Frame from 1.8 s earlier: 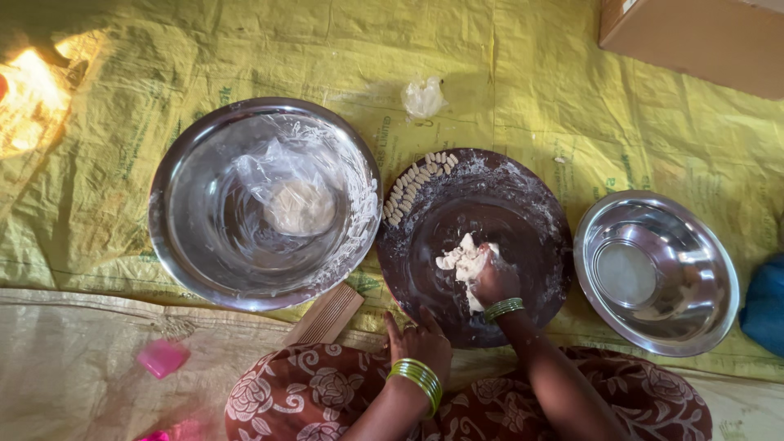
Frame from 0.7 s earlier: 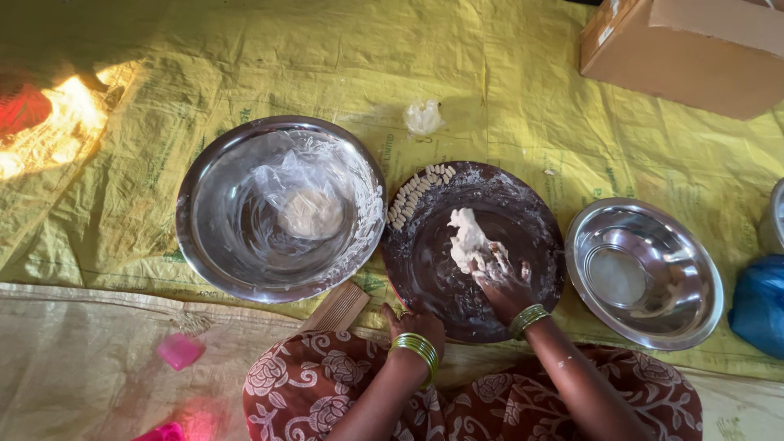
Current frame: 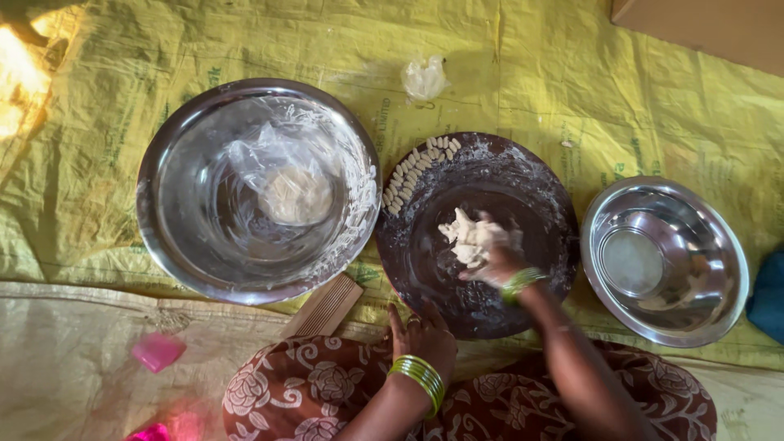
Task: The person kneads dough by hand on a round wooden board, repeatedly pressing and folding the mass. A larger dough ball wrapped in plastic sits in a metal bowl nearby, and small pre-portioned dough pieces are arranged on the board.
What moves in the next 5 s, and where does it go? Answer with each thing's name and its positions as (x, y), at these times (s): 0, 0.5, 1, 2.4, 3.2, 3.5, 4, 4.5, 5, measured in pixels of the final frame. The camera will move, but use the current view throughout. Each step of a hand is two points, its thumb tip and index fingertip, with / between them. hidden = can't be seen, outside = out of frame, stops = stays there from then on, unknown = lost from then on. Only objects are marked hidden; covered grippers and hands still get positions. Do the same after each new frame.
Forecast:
kneaded lump of white dough: (473, 239) (453, 227) (477, 255) (497, 265) (468, 250) (477, 265) (499, 260) (506, 259) (481, 235)
left hand: (442, 346)/(423, 298) (436, 349)/(420, 301) (432, 350)/(418, 318) (428, 352)/(414, 299) (446, 352)/(418, 307) (465, 349)/(425, 319) (456, 352)/(431, 340) (448, 346)/(426, 320) (455, 341)/(422, 296)
right hand: (471, 272)/(480, 231) (457, 233)/(438, 219) (474, 270)/(480, 246) (493, 280)/(498, 229) (474, 239)/(477, 240) (467, 266)/(468, 266) (497, 300)/(497, 287) (507, 281)/(530, 252) (483, 242)/(487, 217)

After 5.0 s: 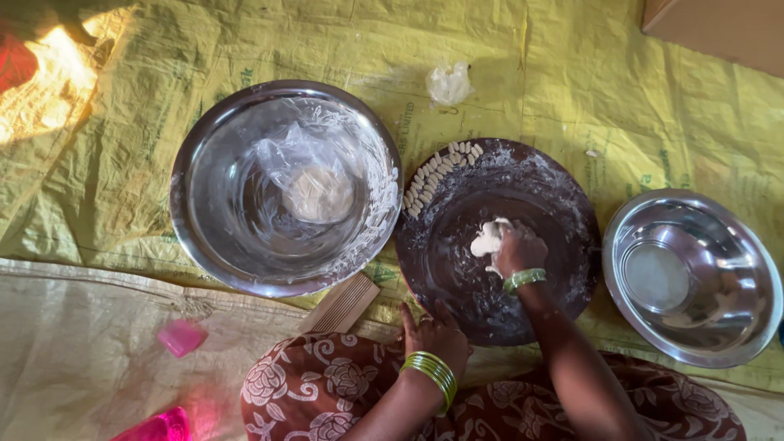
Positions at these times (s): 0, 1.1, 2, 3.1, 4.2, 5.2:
kneaded lump of white dough: (494, 243) (489, 269) (481, 250) (515, 259) (509, 293) (524, 264)
left hand: (466, 347)/(433, 301) (449, 346)/(430, 324) (451, 349)/(425, 303) (460, 347)/(432, 311) (450, 355)/(433, 324) (458, 350)/(436, 315)
right hand: (496, 249)/(499, 225) (500, 282)/(509, 279) (478, 244)/(481, 236) (492, 274)/(506, 244) (494, 309)/(485, 297) (550, 279)/(562, 263)

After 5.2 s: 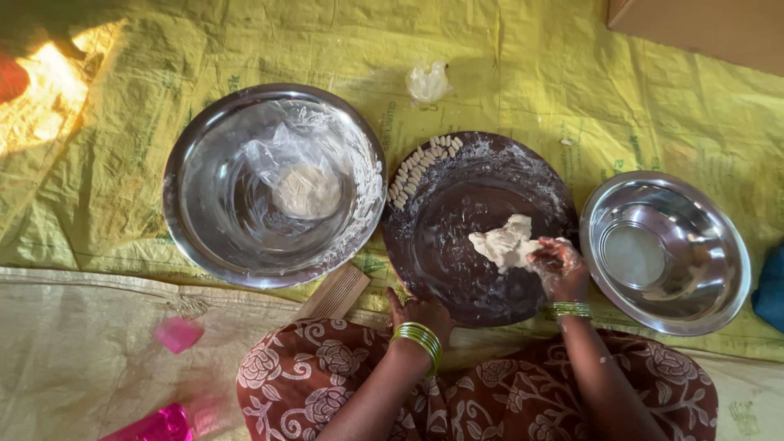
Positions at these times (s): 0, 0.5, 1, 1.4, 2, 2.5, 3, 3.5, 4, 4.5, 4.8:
kneaded lump of white dough: (506, 244) (476, 215) (472, 223) (546, 244) (515, 178) (446, 200) (455, 278) (520, 266) (472, 253) (493, 255) (485, 243)
left hand: (446, 325)/(424, 295) (444, 316)/(414, 278) (440, 315)/(412, 279) (434, 314)/(409, 271) (436, 321)/(429, 294) (439, 315)/(420, 280) (411, 282)/(368, 257) (420, 285)/(380, 259) (413, 294)/(377, 269) (418, 246)/(386, 222) (412, 238)/(389, 218)
right hand: (530, 255)/(541, 241) (471, 230)/(486, 202) (476, 240)/(483, 215) (523, 244)/(545, 231) (507, 198)/(521, 172) (452, 223)/(441, 207) (464, 285)/(451, 271) (527, 264)/(533, 244) (527, 254)/(543, 238) (465, 284)/(486, 247) (486, 254)/(488, 234)

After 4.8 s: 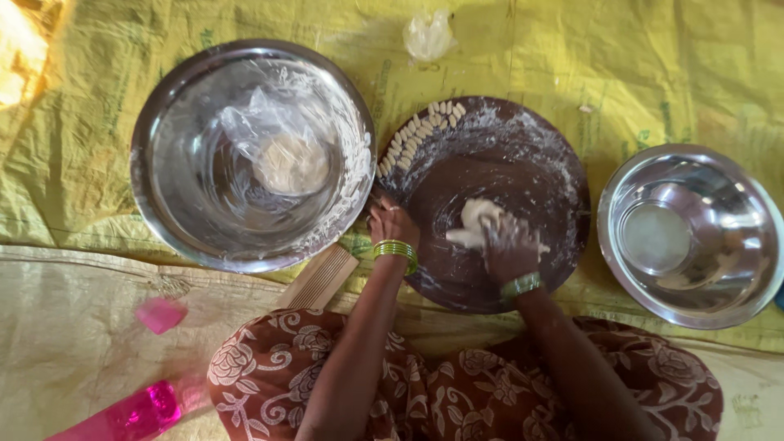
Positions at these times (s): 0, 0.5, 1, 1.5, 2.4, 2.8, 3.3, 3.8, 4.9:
kneaded lump of white dough: (484, 225) (483, 173) (443, 266) (501, 230) (491, 225) (496, 143) (482, 261) (496, 239) (538, 149)
small clump of shaped dough pieces: (382, 202) (394, 197) (405, 194) stops
left hand: (405, 218)/(380, 196) (414, 212)/(389, 162) (398, 225)/(381, 177) (399, 262)/(358, 218) (413, 251)/(371, 209) (414, 251)/(370, 210) (407, 263)/(358, 226) (393, 262)/(362, 240) (405, 245)/(408, 278)
right hand: (485, 237)/(488, 215) (484, 184)/(484, 173) (435, 281)/(424, 279) (518, 253)/(515, 246) (484, 234)/(467, 216) (506, 151)/(515, 129) (483, 277)/(472, 268) (494, 282)/(499, 263) (538, 144)/(554, 122)

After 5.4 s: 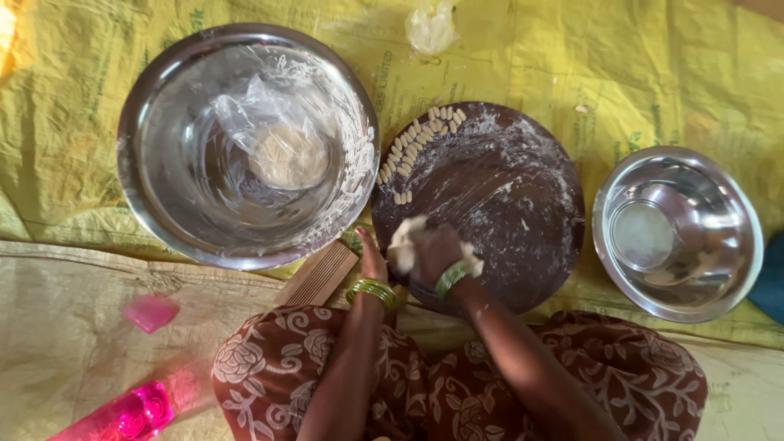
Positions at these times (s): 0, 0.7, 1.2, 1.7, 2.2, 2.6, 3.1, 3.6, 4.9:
kneaded lump of white dough: (426, 249) (516, 217) (500, 226) (507, 150) (438, 230) (521, 231) (471, 222) (506, 216) (493, 202)
left hand: (356, 230)/(365, 232) (393, 251)/(381, 253) (393, 241)/(381, 243) (394, 248)/(374, 240) (387, 241)/(376, 237) (385, 249)/(371, 244) stops
right hand: (421, 264)/(418, 247) (519, 274)/(533, 260) (517, 223)/(546, 219) (506, 138)/(516, 128) (433, 252)/(436, 235) (512, 237)/(520, 220) (452, 241)/(468, 210) (471, 293)/(494, 242) (494, 179)/(491, 164)

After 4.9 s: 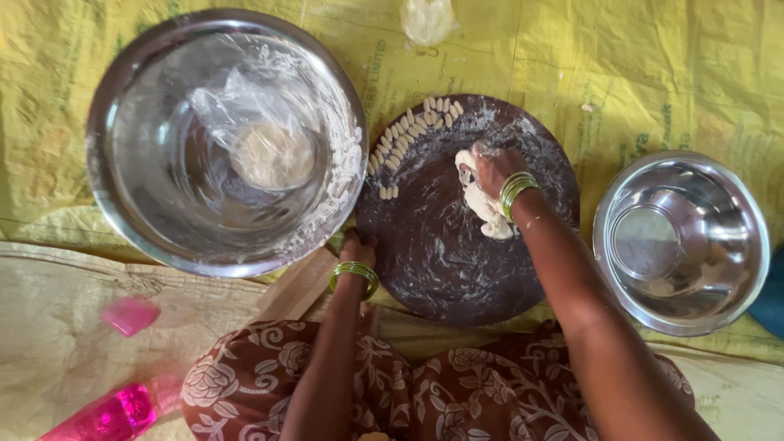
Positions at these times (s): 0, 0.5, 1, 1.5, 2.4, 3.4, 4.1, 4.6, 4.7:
kneaded lump of white dough: (484, 194) (492, 231) (475, 181) (479, 205) (480, 213) (479, 222) (462, 150) (469, 223) (465, 238)
left hand: (372, 237)/(359, 232) (372, 236)/(356, 235) (371, 233)/(347, 217) (375, 232)/(351, 222) (372, 238)/(349, 219) (371, 237)/(350, 222) (371, 238)/(342, 225) (371, 238)/(353, 228) (367, 236)/(350, 223)
right hand: (486, 170)/(483, 154) (480, 273)/(488, 233) (470, 174)/(475, 158) (450, 205)/(461, 200) (506, 214)/(486, 197) (466, 266)/(484, 247) (463, 162)/(476, 147) (440, 232)/(449, 217) (440, 263)/(453, 248)

